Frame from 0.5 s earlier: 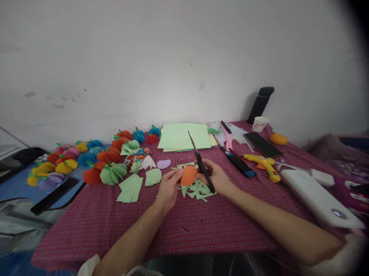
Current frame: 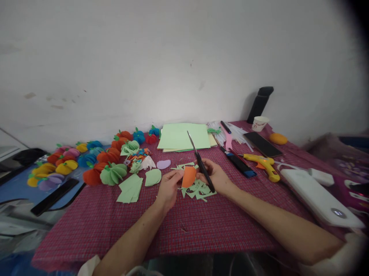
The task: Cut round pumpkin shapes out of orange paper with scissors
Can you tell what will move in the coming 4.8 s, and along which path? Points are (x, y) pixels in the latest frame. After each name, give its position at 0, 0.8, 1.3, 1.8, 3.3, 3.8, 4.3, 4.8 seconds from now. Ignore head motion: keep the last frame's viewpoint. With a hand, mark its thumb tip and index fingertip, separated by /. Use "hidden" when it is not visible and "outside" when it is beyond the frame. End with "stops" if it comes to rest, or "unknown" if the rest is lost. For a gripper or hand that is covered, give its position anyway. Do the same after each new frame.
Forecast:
black-handled scissors: (201, 164) (202, 174) (222, 172) stops
rounded orange paper template: (189, 176) (174, 168) (185, 172) (188, 174) (196, 176) (196, 181) stops
folded light green paper piece: (130, 185) (130, 185) (130, 185) (130, 185) (145, 173) (137, 187) (130, 189) (133, 189)
left hand: (183, 172)/(186, 173) (168, 165)/(170, 165) (178, 169)/(180, 169) (183, 170)/(185, 171) (140, 170)/(139, 169) (148, 174)/(147, 172) (132, 177)/(132, 172) (130, 184)/(130, 183)
right hand: (197, 178)/(197, 164) (208, 176)/(208, 173) (195, 173)/(195, 165) (196, 172)/(194, 176) (197, 172)/(196, 174) (196, 175)/(194, 178) stops

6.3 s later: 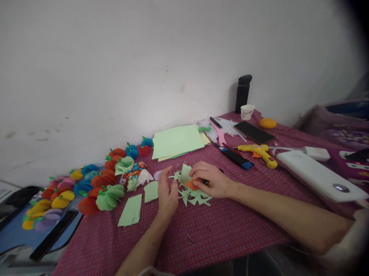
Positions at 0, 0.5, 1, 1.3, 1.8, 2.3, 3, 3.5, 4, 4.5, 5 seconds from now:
folded light green paper piece: (186, 174) (185, 179) (184, 178) (186, 177) (187, 179) (188, 179) (189, 180) (190, 181) (194, 182) stops
left hand: (175, 182)/(173, 168) (181, 180)/(185, 183) (180, 179)/(184, 182) (183, 180)/(190, 182) (185, 182)/(191, 177) (186, 183)/(191, 176) (187, 183)/(191, 176) (187, 183)/(191, 177) (186, 183)/(193, 180) (188, 185)/(193, 181) (190, 187)/(193, 180)
right hand: (197, 184)/(194, 184) (195, 186)/(191, 186) (192, 178)/(192, 180) (192, 176)/(193, 180) (192, 178)/(193, 181) (192, 178)/(193, 182) (192, 178)/(193, 181) (194, 174)/(193, 168) (192, 178)/(191, 180) (194, 174)/(193, 176) (192, 177)/(191, 179)

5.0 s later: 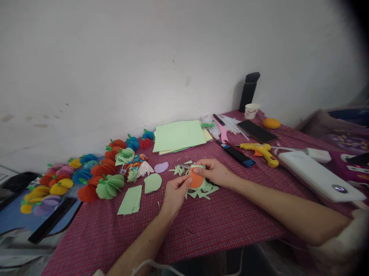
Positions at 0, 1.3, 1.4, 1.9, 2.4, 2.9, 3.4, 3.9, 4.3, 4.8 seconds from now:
folded light green paper piece: (197, 174) (190, 170) (190, 170) (190, 170) (191, 171) (191, 172) (193, 175) (195, 184) stops

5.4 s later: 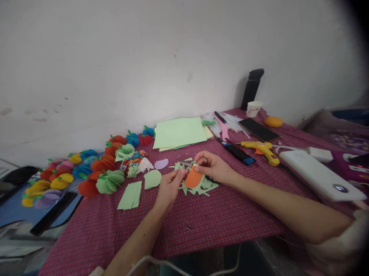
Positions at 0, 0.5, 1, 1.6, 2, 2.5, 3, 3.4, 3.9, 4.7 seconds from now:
rounded orange paper template: (193, 178) (195, 181) (195, 186) (185, 173) (189, 176) (190, 175) (190, 176) (191, 176) (192, 178) (194, 185)
folded light green paper piece: (196, 180) (198, 183) (199, 187) (185, 168) (189, 172) (190, 172) (191, 173) (192, 172) (194, 174) (196, 181)
left hand: (184, 171)/(190, 172) (190, 180)/(190, 190) (191, 179)/(187, 190) (181, 170)/(183, 177) (185, 173)/(186, 182) (185, 174)/(184, 185) (186, 175)/(185, 185) (186, 175)/(185, 185) (190, 178)/(187, 188) (193, 182)/(189, 197)
right hand: (195, 169)/(196, 162) (196, 172)/(195, 166) (194, 175)/(194, 167) (195, 170)/(192, 168) (194, 169)/(193, 171) (195, 169)/(195, 172) (195, 170)/(196, 172) (194, 169)/(195, 161) (194, 171)/(197, 162) (194, 178)/(195, 167)

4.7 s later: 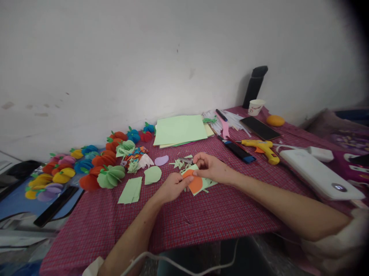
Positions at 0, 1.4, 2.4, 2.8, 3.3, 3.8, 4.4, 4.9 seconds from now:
rounded orange paper template: (193, 182) (188, 177) (183, 168) (183, 169) (183, 168) (182, 167) (184, 170) (183, 171)
folded light green paper piece: (195, 178) (189, 172) (180, 164) (181, 165) (181, 164) (180, 164) (182, 165) (182, 167)
left hand: (192, 178)/(188, 193) (191, 178)/(193, 178) (184, 167)/(187, 167) (185, 168)/(188, 167) (185, 168)/(188, 166) (183, 167)/(186, 166) (187, 170)/(189, 168) (188, 171)/(189, 169)
right hand: (194, 174)/(195, 164) (195, 184)/(199, 190) (193, 173)/(186, 161) (193, 171)/(186, 160) (194, 169)/(189, 155) (191, 176)/(191, 176) (192, 173)/(195, 178) (191, 174)/(194, 180)

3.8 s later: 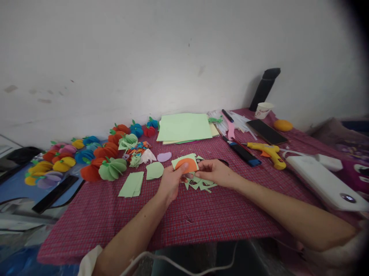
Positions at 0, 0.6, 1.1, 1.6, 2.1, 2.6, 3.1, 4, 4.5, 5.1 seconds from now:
black-handled scissors: (204, 161) (204, 161) (204, 161) (203, 165) (202, 168) (194, 169) (176, 162) stops
rounded orange paper template: (186, 165) (188, 168) (188, 168) (167, 156) (160, 154) (163, 146) (163, 148) stops
folded light green paper piece: (184, 161) (187, 163) (187, 165) (164, 153) (157, 151) (160, 144) stops
left hand: (188, 165)/(190, 164) (192, 168)/(194, 166) (193, 169)/(194, 168) (169, 155)/(168, 156) (163, 152)/(162, 151) (163, 145)/(162, 145) (164, 147)/(164, 147) (168, 148)/(167, 148) stops
right hand: (195, 175)/(196, 174) (196, 171)/(199, 177) (196, 173)/(198, 178) (217, 170)/(209, 161) (214, 173)/(207, 161) (196, 182)/(190, 169) (187, 174)/(182, 167) (189, 173)/(184, 167) (189, 173)/(184, 168) (189, 174)/(185, 170)

